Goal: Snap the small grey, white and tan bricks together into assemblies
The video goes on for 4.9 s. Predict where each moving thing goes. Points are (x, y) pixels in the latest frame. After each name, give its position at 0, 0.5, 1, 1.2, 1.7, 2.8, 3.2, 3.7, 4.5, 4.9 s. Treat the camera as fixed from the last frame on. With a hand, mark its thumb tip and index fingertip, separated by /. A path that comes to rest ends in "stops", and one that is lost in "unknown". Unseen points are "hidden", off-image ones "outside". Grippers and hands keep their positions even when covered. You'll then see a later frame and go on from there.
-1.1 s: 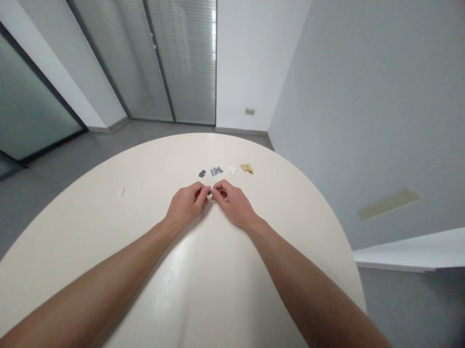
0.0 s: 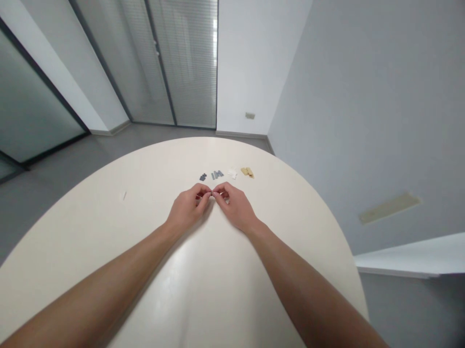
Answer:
small dark grey brick: (211, 192) (206, 189) (188, 180) (189, 181) (199, 185) stops
white brick assembly: (122, 195) (122, 195) (122, 195) (122, 195) (122, 195) hidden hidden (211, 199) (211, 196) (214, 192)
left hand: (210, 195)/(210, 194) (204, 191)/(204, 192) (185, 182)/(185, 184) (185, 184)/(185, 184) (197, 188)/(200, 188) (172, 189)/(154, 178) (176, 191)/(158, 181) (210, 204)/(214, 199) (209, 199)/(215, 190) (213, 193)/(215, 194)

